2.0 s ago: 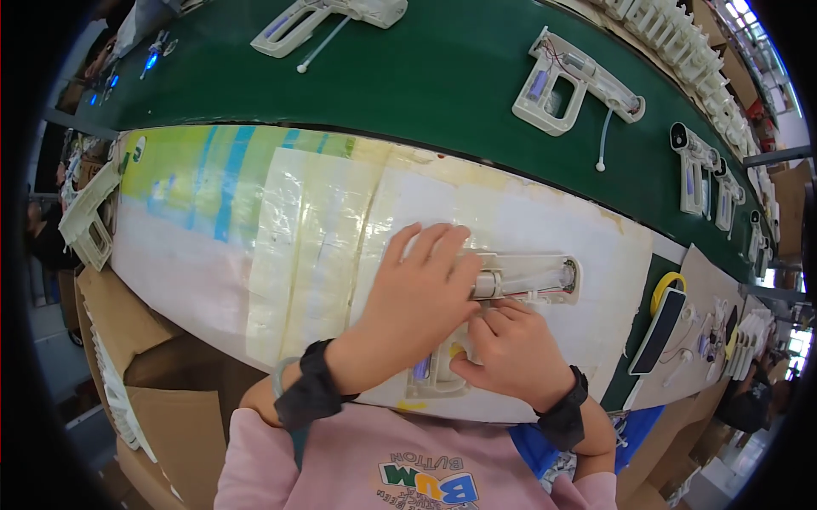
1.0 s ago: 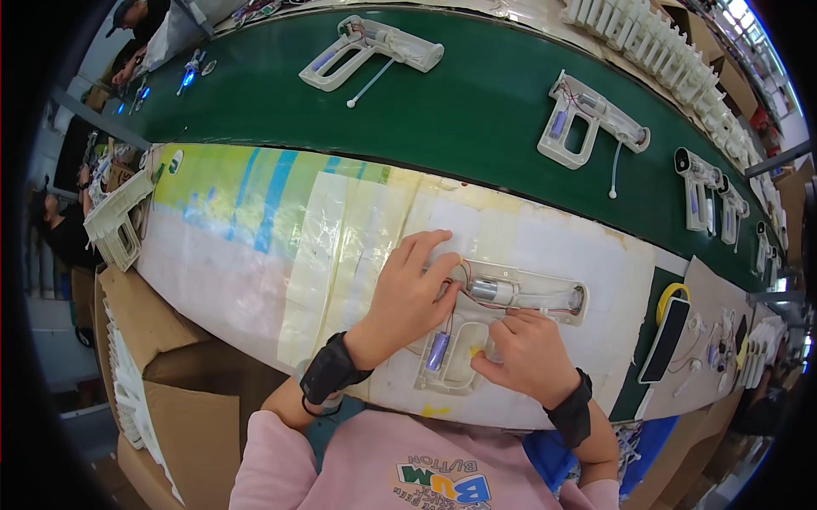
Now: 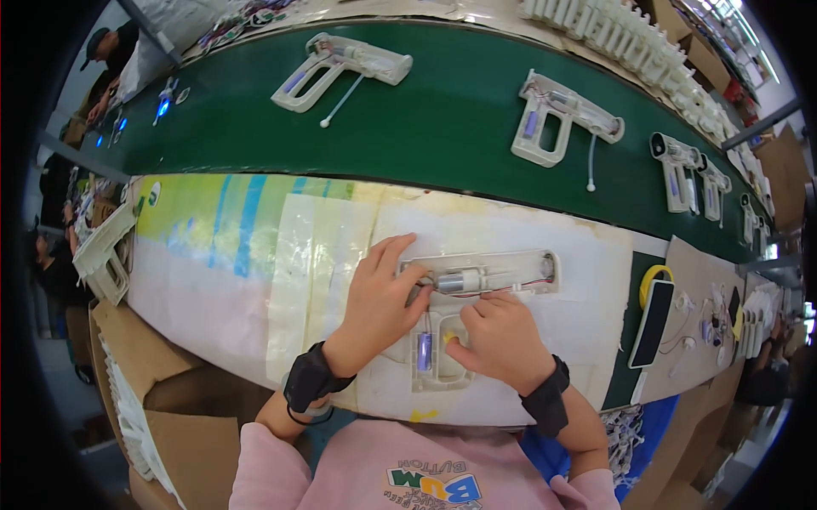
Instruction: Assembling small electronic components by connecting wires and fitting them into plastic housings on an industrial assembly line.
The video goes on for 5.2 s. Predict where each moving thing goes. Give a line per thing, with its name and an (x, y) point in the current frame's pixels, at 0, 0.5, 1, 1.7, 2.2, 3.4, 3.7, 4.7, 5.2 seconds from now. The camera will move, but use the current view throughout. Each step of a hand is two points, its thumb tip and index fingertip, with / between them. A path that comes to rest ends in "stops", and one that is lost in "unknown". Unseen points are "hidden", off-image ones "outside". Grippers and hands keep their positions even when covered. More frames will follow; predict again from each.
white gun housing with fitted motor and battery: (467, 300) (451, 292) (416, 123) (436, 72) stops
white gun housing shell: hidden hidden hidden hidden (108, 245) (361, 239) stops
left hand: (425, 292)/(426, 272) (401, 285)/(392, 258) (377, 275)/(371, 254) (247, 182)/(231, 162) (102, 251)/(103, 253) (228, 114)/(222, 111) (215, 99)/(213, 99) (186, 108)/(172, 116) (211, 87)/(180, 100)
right hand: (455, 343)/(476, 329) (456, 358)/(484, 333) (434, 178)/(455, 163) (412, 201)/(423, 187) (420, 235)/(426, 221) (433, 218)/(431, 222) (434, 244)/(437, 240) (446, 271)/(449, 265) (444, 267)/(447, 263)

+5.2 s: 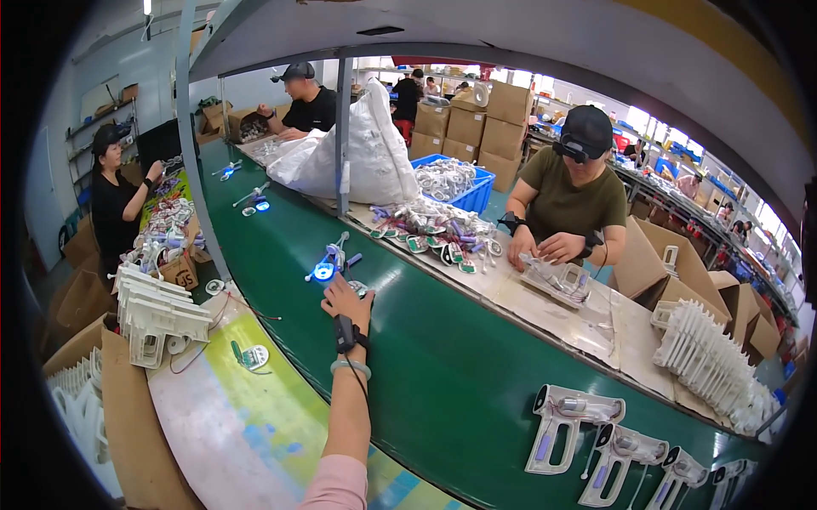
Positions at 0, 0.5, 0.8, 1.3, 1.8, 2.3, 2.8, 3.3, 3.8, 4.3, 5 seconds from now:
wired motor, battery, LED and tube assembly: (332, 265) (340, 268) (331, 271) (342, 269) (336, 277) (367, 365) outside outside hidden outside outside
left hand: (372, 292)/(336, 274) (351, 284)/(323, 276) (331, 293)/(315, 281) (340, 291)/(329, 285) (333, 297)/(323, 295) (395, 367)/(399, 361) outside outside outside outside outside
right hand: outside outside outside outside outside outside outside (662, 507)/outside unknown

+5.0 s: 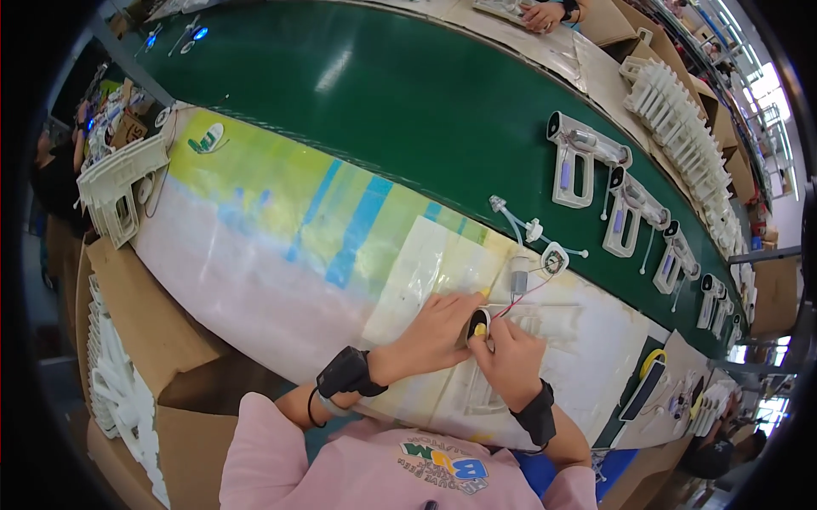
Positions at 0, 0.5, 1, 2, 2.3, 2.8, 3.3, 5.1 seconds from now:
wired motor, battery, LED and tube assembly: (520, 278) (515, 276) (512, 278) (509, 276) (510, 275) (507, 275) stops
left hand: (473, 348)/(485, 300) (474, 346)/(480, 293) (469, 349)/(478, 299) (468, 341)/(473, 302) (471, 339)/(472, 301) (469, 338)/(469, 301) (457, 340)/(460, 299) (460, 391)/(473, 372)
right hand: (478, 335)/(492, 338) (475, 337)/(490, 339) (487, 347)/(497, 339) (480, 386)/(490, 374) (472, 402)/(480, 377) (472, 400)/(482, 381) (479, 385)/(483, 370) (487, 355)/(484, 340)

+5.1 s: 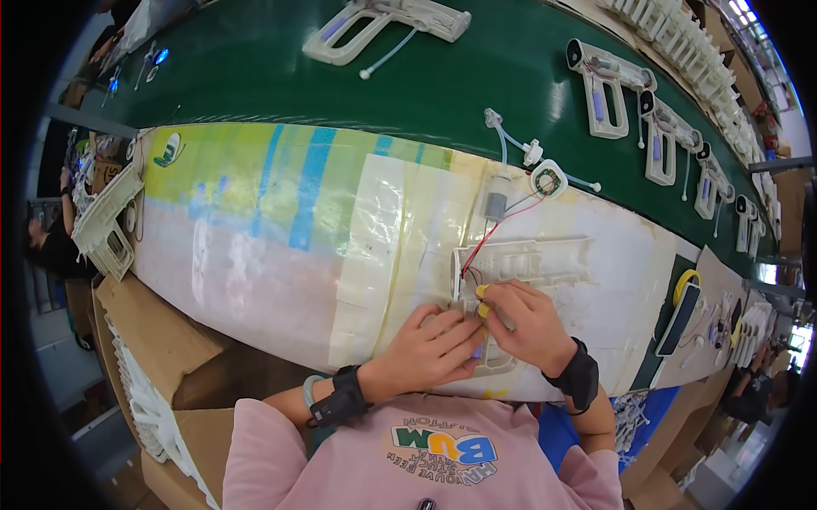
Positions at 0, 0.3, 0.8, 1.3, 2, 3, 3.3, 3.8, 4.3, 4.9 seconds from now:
wired motor, battery, LED and tube assembly: (498, 207) (500, 207) (514, 189) (450, 185) (512, 212) (506, 223) (512, 266) (495, 254) (484, 241) (477, 241)
left hand: (468, 354)/(479, 333) (470, 354)/(478, 337) (509, 172)/(493, 135) (448, 144)/(425, 131) (505, 154)/(522, 163) (463, 261)/(462, 251) (460, 267)/(460, 257) (456, 268)/(454, 260) (454, 262)/(452, 251) (407, 172)/(405, 166)
right hand: (494, 310)/(485, 293) (489, 313)/(484, 298) (558, 182)/(566, 160) (579, 219)/(604, 196) (566, 241)/(575, 198) (542, 243)/(531, 220) (545, 286)/(541, 262) (543, 252)/(536, 238) (476, 129)/(487, 117) (455, 123)/(457, 108)

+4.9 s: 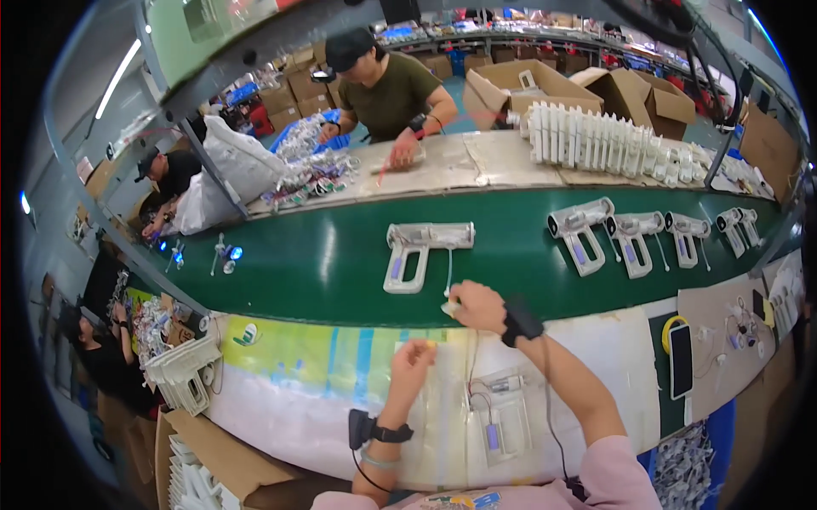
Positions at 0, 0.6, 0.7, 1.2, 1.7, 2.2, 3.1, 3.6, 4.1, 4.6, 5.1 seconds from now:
white gun housing shell: (503, 407) (503, 407) (503, 407) (503, 407) (503, 407) (503, 407) (503, 407) (489, 398) (483, 396) stops
wired motor, battery, LED and tube assembly: (495, 384) (501, 383) (524, 434) (512, 399) (485, 363) (497, 364) (496, 375) (489, 386) stops
left hand: (434, 348)/(432, 345) (535, 441)/(545, 431) (542, 412)/(547, 402) (537, 369)/(535, 362) (459, 315)/(463, 319) (508, 317)/(505, 316) (556, 372)/(549, 373) (544, 365)/(540, 363) (542, 368)/(536, 366) (539, 370)/(535, 370) (538, 372)/(534, 373)
right hand: (458, 311)/(457, 301) (549, 458)/(547, 446) (555, 458)/(553, 448) (543, 447)/(541, 437) (535, 459)/(534, 433) (548, 448)/(545, 435) (577, 382)/(579, 377) (570, 368)/(570, 365) (567, 372)/(568, 370) (567, 376)/(568, 374) (567, 378)/(568, 377)

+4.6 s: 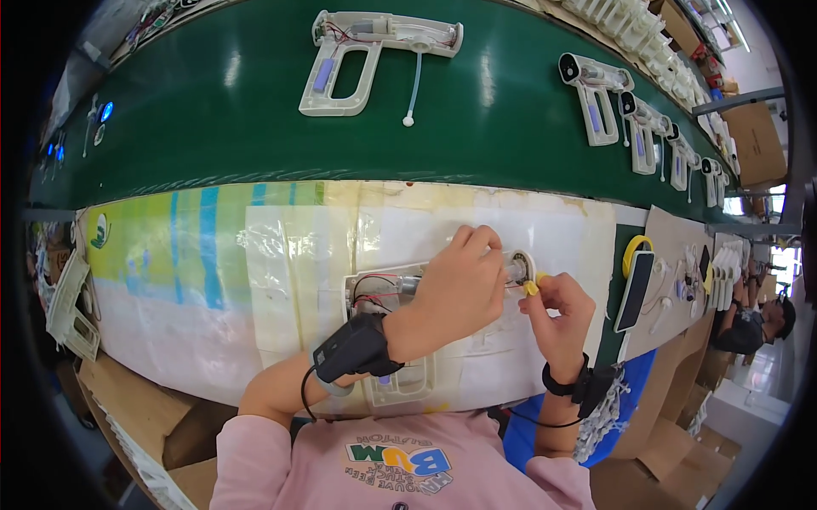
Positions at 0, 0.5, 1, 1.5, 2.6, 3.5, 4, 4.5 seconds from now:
white gun housing shell: (406, 319) (403, 308) (395, 302) (390, 295) (408, 285) (379, 338) (364, 375) (383, 366)
wired motor, battery, LED and tube assembly: (408, 287) (409, 285) (410, 285) (411, 288) (411, 296) (403, 295) (394, 298) (405, 294)
left hand: (497, 277)/(490, 276) (496, 281)/(489, 281) (491, 289)/(483, 289) (492, 296)/(486, 291) (492, 306)/(487, 302) (341, 307)/(349, 282) (343, 310)/(356, 290) (360, 302)/(380, 287)
right hand: (533, 290)/(535, 289) (532, 295)/(534, 294) (524, 308)/(527, 307) (526, 316)/(532, 316) (519, 331)/(527, 333) (485, 339)/(487, 315) (466, 336)/(462, 317) (531, 331)/(531, 313)

